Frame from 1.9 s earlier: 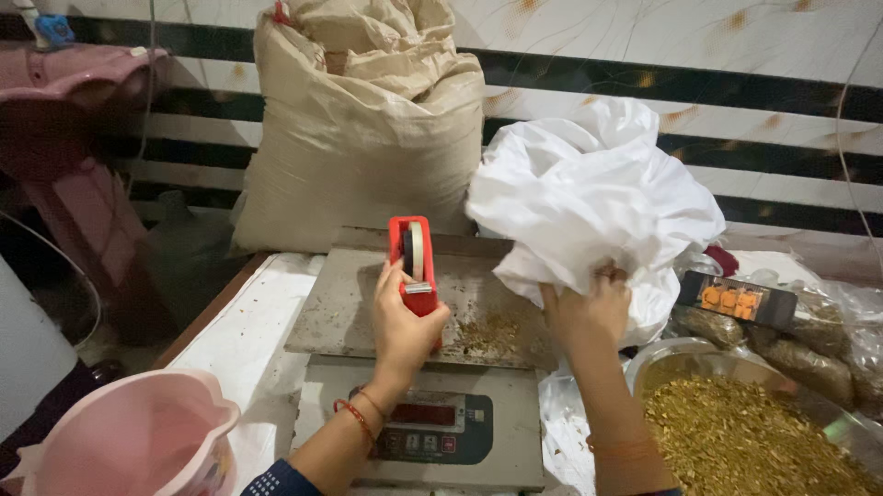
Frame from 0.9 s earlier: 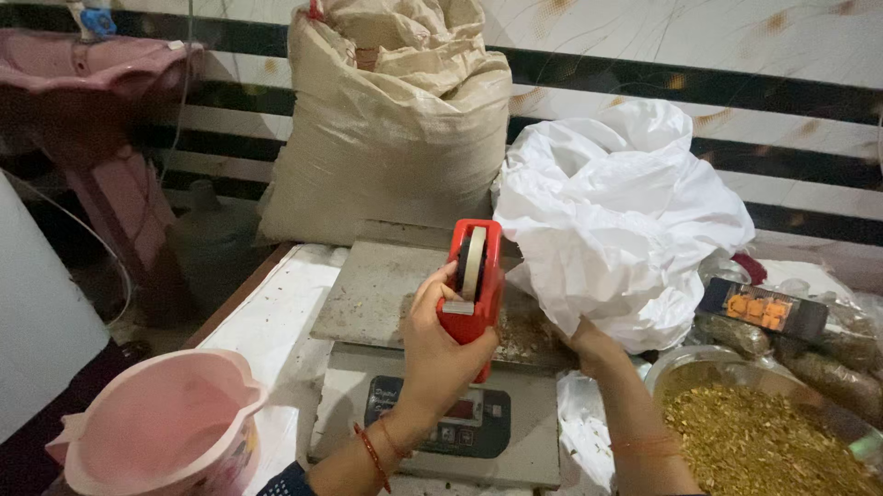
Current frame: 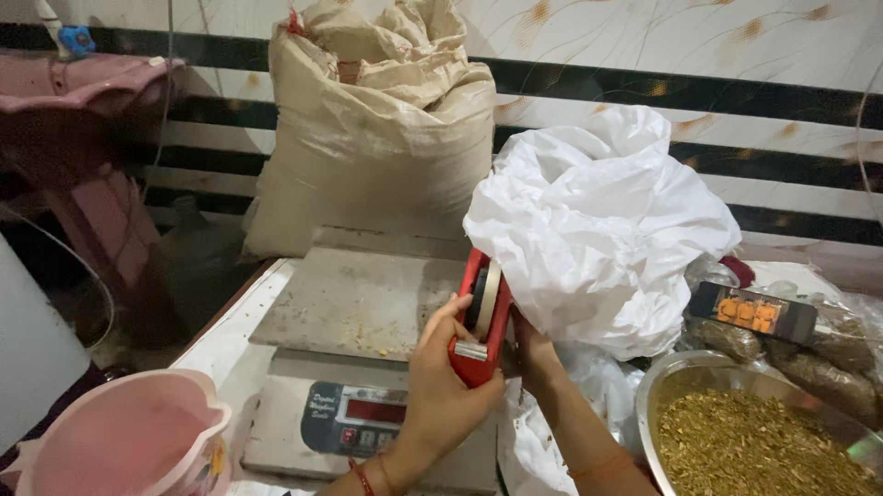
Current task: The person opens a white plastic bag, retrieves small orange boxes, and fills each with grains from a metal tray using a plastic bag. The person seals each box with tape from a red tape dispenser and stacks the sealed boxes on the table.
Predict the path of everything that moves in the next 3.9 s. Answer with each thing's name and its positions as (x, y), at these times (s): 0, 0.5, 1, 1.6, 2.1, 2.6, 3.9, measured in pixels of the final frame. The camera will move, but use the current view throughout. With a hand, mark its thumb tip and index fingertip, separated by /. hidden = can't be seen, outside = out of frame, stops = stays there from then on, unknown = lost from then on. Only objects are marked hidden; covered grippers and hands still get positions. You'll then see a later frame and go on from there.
red tape dispenser: (480, 320) (495, 329) (523, 362) (584, 426) (576, 433) (609, 471) (609, 471)
large white plastic bag: (599, 231) (599, 231) (623, 241) (651, 243) (634, 250) (667, 257) (653, 243)
digital weighing scale: (379, 358) (358, 353) (366, 369) stops
left hand: (494, 371)/(470, 346) (500, 373)/(477, 348) (512, 389)/(487, 365) (576, 452)/(555, 423) (571, 437)/(550, 419) (546, 246)/(507, 201) (492, 111)/(512, 117)
right hand: (517, 301)/(512, 292) (516, 294)/(491, 283) (579, 271)/(541, 267) (590, 305)/(589, 288) (637, 274)/(661, 274) (760, 249)/(747, 265) (653, 237)/(686, 210)

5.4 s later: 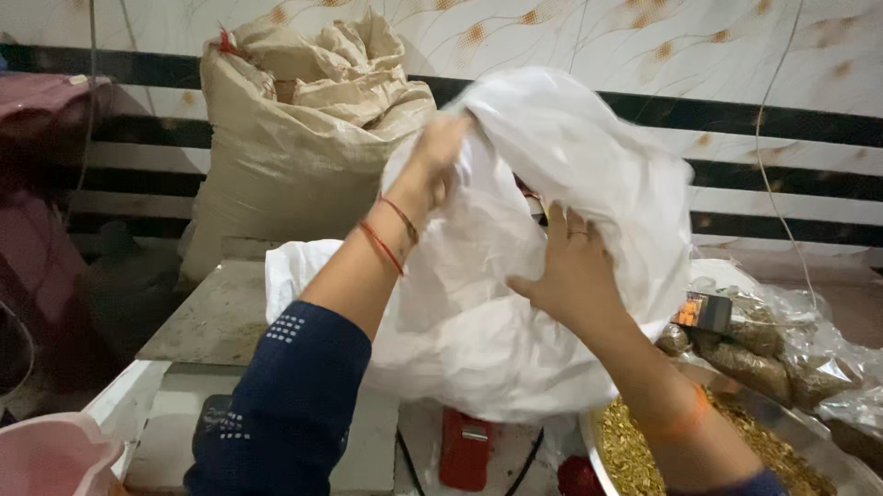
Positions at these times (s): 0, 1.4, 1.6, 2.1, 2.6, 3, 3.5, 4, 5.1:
large white plastic bag: (531, 255) (531, 272) (553, 289) (527, 282) (539, 199) (541, 237) (506, 235) (518, 236) (535, 234)
left hand: (468, 115)/(474, 129) (471, 186)/(472, 168) (444, 191)/(458, 181) (459, 77)/(475, 86) (456, 25)/(473, 30) (452, 111)/(447, 132) (373, 226)/(369, 222) (484, 214)/(495, 188) (520, 285)/(522, 218)
right hand: (516, 276)/(553, 203) (653, 150)/(645, 140) (674, 196)/(669, 185) (518, 415)/(483, 372) (504, 259)/(496, 237) (488, 310)/(484, 298) (542, 249)/(548, 221) (584, 249)/(586, 221) (548, 252)/(544, 243)

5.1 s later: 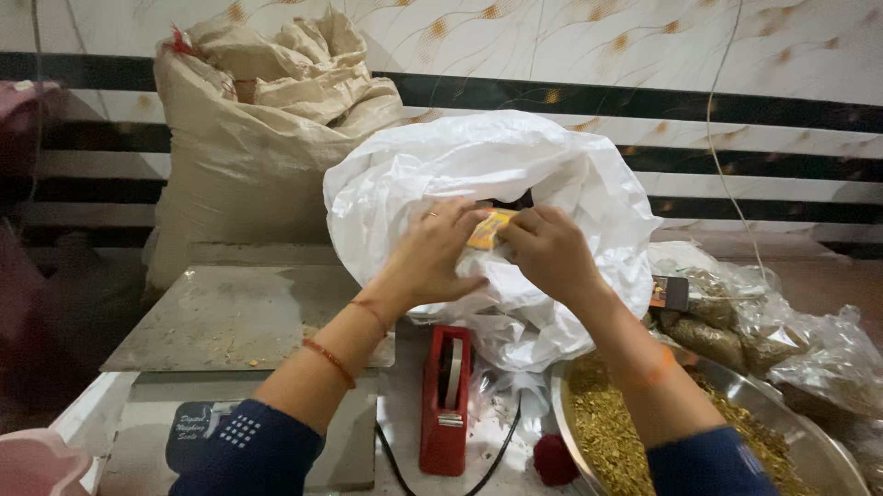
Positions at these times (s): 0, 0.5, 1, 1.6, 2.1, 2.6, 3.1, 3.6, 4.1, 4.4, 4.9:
small orange box: (490, 229) (549, 493) outside (414, 296) (380, 318) (403, 289) (376, 363) (384, 347) (395, 352) (406, 351) (400, 379)
left hand: (485, 280)/(484, 216) (490, 357)/(503, 289) (456, 350)/(462, 317) (437, 329)/(417, 269) (380, 271)/(423, 271) (391, 278)/(354, 240) (427, 318)/(373, 243) (397, 312)/(380, 274) (412, 331)/(389, 289) (411, 362)/(405, 315) (403, 381)/(412, 321)
right hand: (511, 248)/(506, 239) (479, 265)/(475, 249) (531, 458)/(523, 449) (470, 253)/(462, 227) (403, 390)/(378, 307) (448, 306)/(447, 255) (446, 323)/(416, 293) (441, 324)/(445, 280) (470, 322)/(463, 278) (482, 318)/(467, 303) (480, 366)/(463, 345)

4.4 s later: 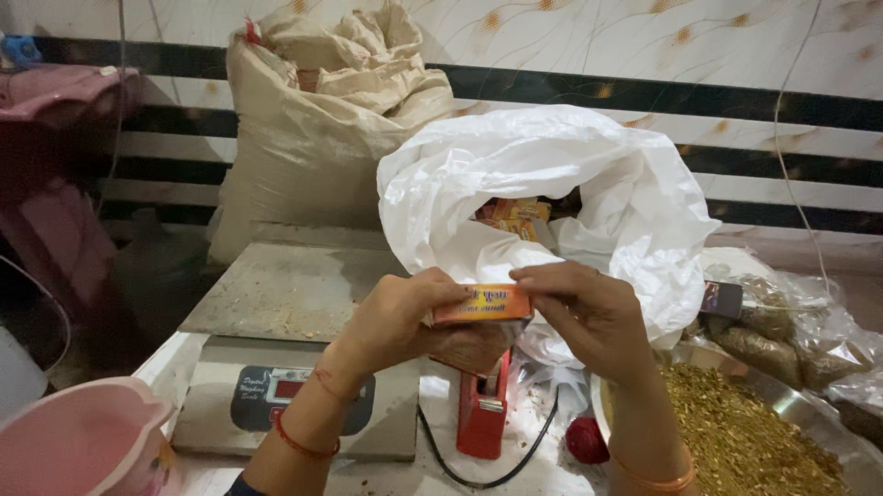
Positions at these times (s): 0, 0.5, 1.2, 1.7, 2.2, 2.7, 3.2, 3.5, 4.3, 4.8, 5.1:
red tape dispenser: (483, 404) (483, 404) (483, 404) (483, 404) (483, 404) (475, 386) (474, 361) (482, 368) stops
small orange box: (477, 322) (474, 346) (472, 321) (421, 284) (411, 296) (415, 297) (416, 299) (432, 308) (433, 313) stops
left hand: (469, 337)/(466, 293) (463, 354)/(474, 298) (483, 316)/(472, 266) (436, 268)/(404, 226) (437, 277)/(407, 236) (437, 277)/(409, 233) (438, 280)/(415, 238) (453, 288)/(431, 242) (455, 295)/(437, 250) stops
right hand: (541, 301)/(527, 285) (539, 346)/(525, 324) (524, 312)/(523, 270) (502, 310)/(529, 294) (469, 347)/(498, 302) (458, 351)/(480, 317) (487, 336)/(504, 335) (496, 354)/(499, 363) (496, 354)/(494, 362) (513, 353)/(510, 363) (519, 404)/(520, 414)

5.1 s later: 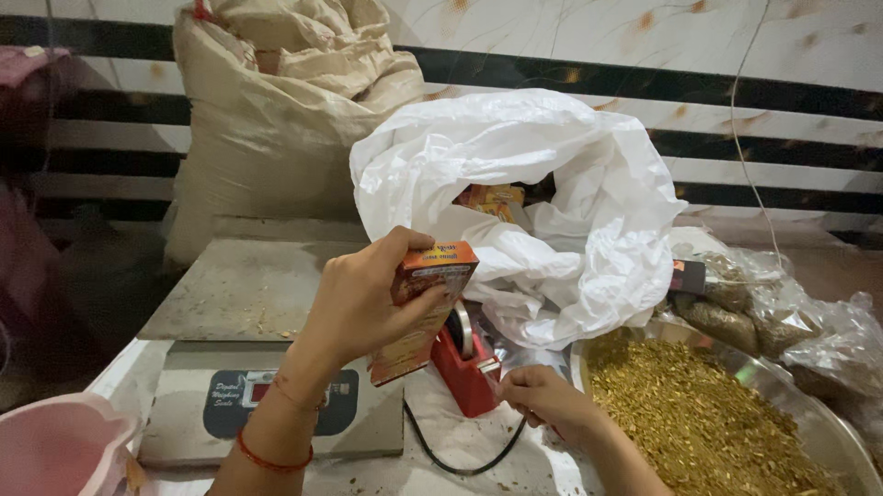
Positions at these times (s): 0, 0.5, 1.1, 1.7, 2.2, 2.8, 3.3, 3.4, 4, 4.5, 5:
red tape dispenser: (466, 362) (466, 362) (467, 379) (504, 433) stops
small orange box: (422, 313) (425, 315) (428, 333) (446, 357) (455, 375) (472, 369) (478, 359) (483, 358) (477, 337) (490, 298) (498, 324)
left hand: (443, 289)/(424, 243) (453, 298)/(429, 252) (459, 308)/(444, 266) (464, 291)/(459, 282) (467, 285)/(468, 291) (486, 304)/(482, 291) (499, 330)/(486, 277) (509, 341)/(496, 270) (461, 275)/(465, 255) (475, 286)/(458, 241) (508, 368)/(494, 283)
right hand: (501, 393)/(503, 404) (507, 384)/(508, 393) (489, 397)/(497, 408) (522, 398)/(502, 390) (533, 300)/(486, 299) (492, 308)/(487, 293) (514, 307)/(503, 262) (515, 307)/(505, 268) (519, 300)/(514, 261) (485, 317)/(511, 278) (512, 316)/(505, 290)

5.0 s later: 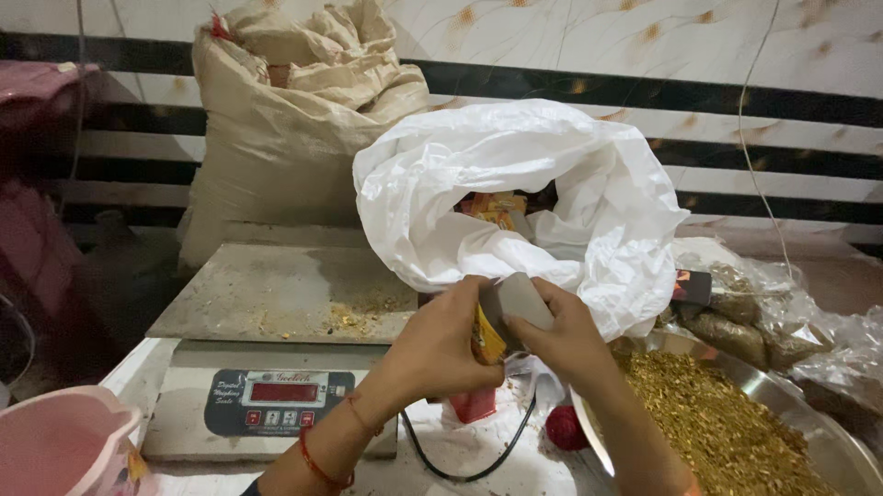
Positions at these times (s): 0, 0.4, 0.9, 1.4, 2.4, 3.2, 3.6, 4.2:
small orange box: (494, 325) (499, 423) (504, 426) (494, 431) stops
clear pouch of grains: (800, 344) (802, 346) (823, 370) (611, 293) (482, 296) (488, 302) (490, 307) (454, 310)
left hand: (501, 367)/(489, 285) (530, 453)/(516, 375) (551, 454)/(554, 375) (517, 307)/(533, 311) (482, 312)/(475, 280) (493, 329)/(480, 284) (495, 327)/(489, 289) (447, 292)/(464, 277)
right hand: (507, 317)/(502, 292) (731, 312)/(762, 324) (845, 337)/(846, 334) (661, 243)/(652, 235) (543, 243)/(511, 228) (639, 225)/(627, 201) (528, 251)/(506, 242) (475, 288)/(452, 262)

